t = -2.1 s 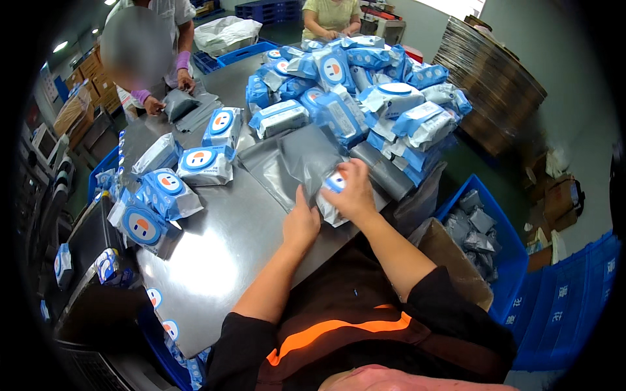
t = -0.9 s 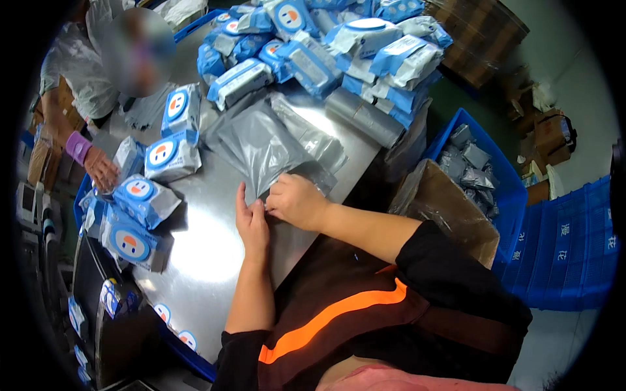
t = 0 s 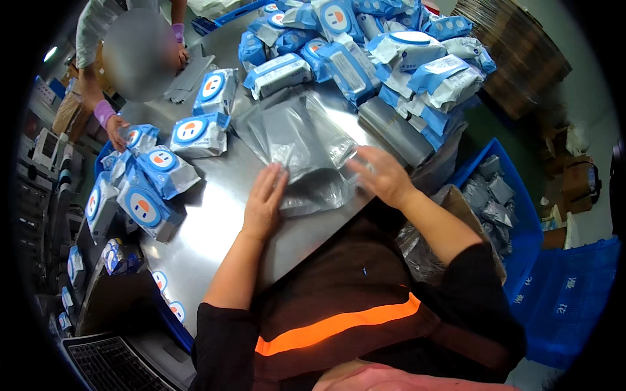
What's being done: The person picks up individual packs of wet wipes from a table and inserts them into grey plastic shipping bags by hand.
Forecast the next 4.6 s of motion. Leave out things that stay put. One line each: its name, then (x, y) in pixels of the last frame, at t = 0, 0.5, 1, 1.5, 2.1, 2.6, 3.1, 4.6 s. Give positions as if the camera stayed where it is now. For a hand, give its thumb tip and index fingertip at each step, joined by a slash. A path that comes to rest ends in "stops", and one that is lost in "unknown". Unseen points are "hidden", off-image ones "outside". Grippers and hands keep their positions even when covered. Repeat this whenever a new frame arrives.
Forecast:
grey plastic shipping bag: (298, 152) (296, 149) (314, 167) hidden hidden hidden hidden hidden
blue and white wet wipes pack: (200, 136) (200, 136) (200, 136) (207, 149) (261, 209) (334, 174) (325, 164) hidden
grey plastic shipping bag: hidden hidden (298, 143) (298, 143) (298, 143) (285, 126) (286, 119) (289, 139)
left hand: (271, 192)/(281, 170) (272, 166)/(266, 159) (246, 142)/(228, 121) (217, 172)/(218, 153) (237, 236)/(226, 215) (294, 153)/(291, 149) (296, 159)/(281, 141) (292, 178)/(301, 190)
right hand: (367, 178)/(359, 166) (323, 150)/(327, 159) (343, 165)/(348, 159) (485, 196)/(495, 189) (274, 224)/(276, 175) (362, 189)/(345, 157) (329, 164)/(339, 136) (303, 186)/(302, 174)

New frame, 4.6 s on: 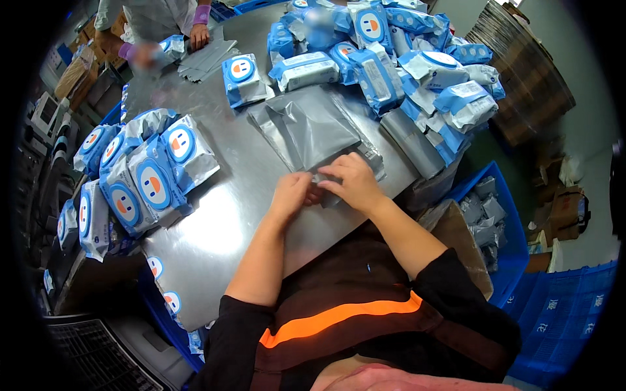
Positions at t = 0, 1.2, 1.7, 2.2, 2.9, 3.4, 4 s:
grey plastic shipping bag: (315, 135) (318, 145) (309, 135) (321, 144) (316, 128) (309, 128) (493, 220)
left hand: (310, 173)/(317, 187) (306, 176)/(308, 192) (300, 173)/(300, 190) (305, 180)/(307, 197) (294, 163)/(296, 150) (287, 148)/(283, 139) (292, 149)/(284, 129)
right hand: (323, 183)/(324, 171) (434, 198)/(432, 197) (304, 187)/(308, 179) (464, 290)/(466, 287) (350, 145)/(347, 142) (327, 128)/(332, 124) (513, 234)/(501, 229)

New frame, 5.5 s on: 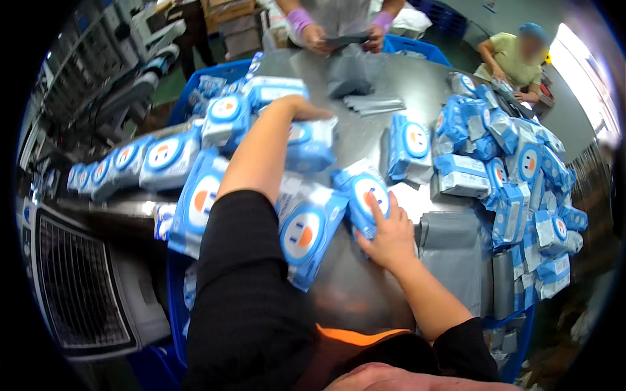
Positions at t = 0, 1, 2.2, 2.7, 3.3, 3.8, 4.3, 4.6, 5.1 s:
blue and white wet wipes pack: (364, 198) (207, 373) hidden hidden hidden hidden hidden hidden hidden
blue and white wet wipes pack: (305, 230) (194, 301) hidden hidden hidden hidden hidden hidden hidden
blue and white wet wipes pack: (308, 145) (285, 241) (364, 278) (297, 358) hidden hidden hidden hidden hidden
blue and white wet wipes pack: hidden hidden (321, 261) (279, 360) hidden hidden hidden hidden hidden
blue and white wet wipes pack: hidden hidden (362, 198) (288, 291) hidden hidden hidden hidden hidden
blue and white wet wipes pack: hidden hidden (255, 180) (241, 317) hidden hidden hidden hidden hidden
blue and white wet wipes pack: hidden hidden (233, 227) (182, 307) hidden hidden hidden hidden hidden
blue and white wet wipes pack: hidden hidden (121, 166) (121, 166) (121, 166) (266, 160) (200, 261) hidden hidden
blue and white wet wipes pack: hidden hidden hidden hidden hidden (258, 161) (258, 161) (258, 161) (345, 252)
left hand: (330, 119)/(305, 111) (173, 331)/(172, 307) (331, 208)/(312, 192) (247, 343)/(227, 322) (171, 303)/(156, 287) (287, 191)/(276, 145) (206, 283)/(190, 260) (282, 223)/(280, 196) (364, 292)/(370, 261)
right hand: (361, 235)/(370, 194) (240, 382)/(216, 361) (375, 303)/(399, 254) (346, 359)/(331, 319) (320, 344)/(313, 327) (370, 325)/(372, 303) (373, 325)/(374, 303) (368, 331)/(370, 309) (355, 301)/(379, 258)

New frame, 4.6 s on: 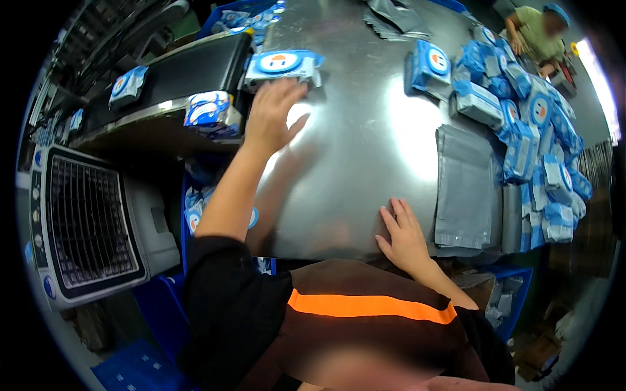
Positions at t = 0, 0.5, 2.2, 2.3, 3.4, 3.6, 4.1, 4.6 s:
blue and white wet wipes pack: (283, 68) (361, 152) (465, 209) (465, 208) hidden hidden hidden hidden
grey plastic shipping bag: (465, 186) (465, 186) (467, 153) (468, 153) (457, 174) (463, 171) (460, 178) (454, 183)
left hand: (303, 115)/(304, 88) (380, 185)/(387, 153) (438, 199)/(450, 168) (438, 198)/(450, 167) (436, 205)/(432, 172) (444, 201)/(446, 170) (432, 199)/(429, 176) (417, 191)/(439, 183)
right hand: (381, 238)/(384, 211) (370, 199)/(395, 154) (459, 222)/(484, 200) (459, 220)/(484, 197) (475, 235)/(474, 235) (466, 220)/(469, 216) (446, 251)/(449, 250) (476, 268)/(490, 257)

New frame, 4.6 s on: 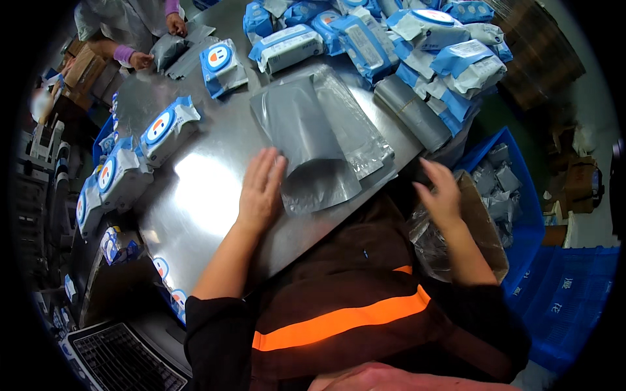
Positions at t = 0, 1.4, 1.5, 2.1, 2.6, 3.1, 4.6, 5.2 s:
grey plastic shipping bag: (303, 142) (516, 186) hidden hidden hidden hidden hidden hidden
blue and white wet wipes pack: (169, 130) (194, 103) (195, 111) (220, 170) (384, 122) (368, 174) (335, 178) hidden
grey plastic shipping bag: (357, 127) (357, 127) (357, 127) (357, 127) (317, 129) (313, 121) (306, 127) (290, 140)
left hand: (272, 181)/(280, 158) (210, 128)/(186, 99) (216, 132)/(194, 105) (193, 218)/(187, 206) (322, 157)/(317, 151) (314, 147)/(311, 144) (314, 180)/(296, 148) (284, 191)/(262, 163)
right hand: (420, 189)/(423, 169) (515, 191)/(524, 188) (477, 178)/(493, 167) (241, 206)/(246, 146) (405, 152)/(408, 110) (401, 200)/(379, 164) (355, 189)/(349, 132) (322, 173)/(323, 162)

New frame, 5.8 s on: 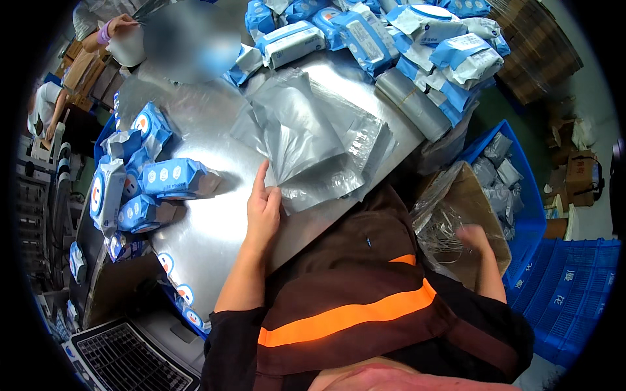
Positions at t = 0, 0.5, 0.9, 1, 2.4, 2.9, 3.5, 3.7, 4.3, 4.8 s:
grey plastic shipping bag: (298, 139) (300, 133) (290, 120) (288, 121) hidden hidden hidden hidden hidden hidden
blue and white wet wipes pack: (179, 179) (179, 179) (179, 179) (179, 179) (377, 107) (351, 151) (356, 142) (346, 150) hidden hidden
grey plastic shipping bag: (357, 137) (357, 137) (357, 137) (357, 137) (308, 120) (300, 105) (299, 103) (299, 106) (294, 116) (301, 132)
left hand: (275, 190)/(266, 163) (278, 177)/(283, 155) (275, 149)/(261, 136) (276, 143)/(268, 132) (325, 150)/(317, 130) (304, 135)/(302, 130) (329, 164)/(317, 141) (329, 171)/(318, 152) (311, 159)/(302, 172) (285, 172)/(291, 188)
right hand: (460, 237)/(461, 237) (345, 157)/(340, 150) (321, 127)/(327, 120) (312, 116)/(310, 118) (385, 126)/(396, 92) (369, 173)/(362, 137) (357, 150)/(371, 113) (351, 168)/(360, 118) (328, 141)/(329, 116) (403, 200)/(403, 200)

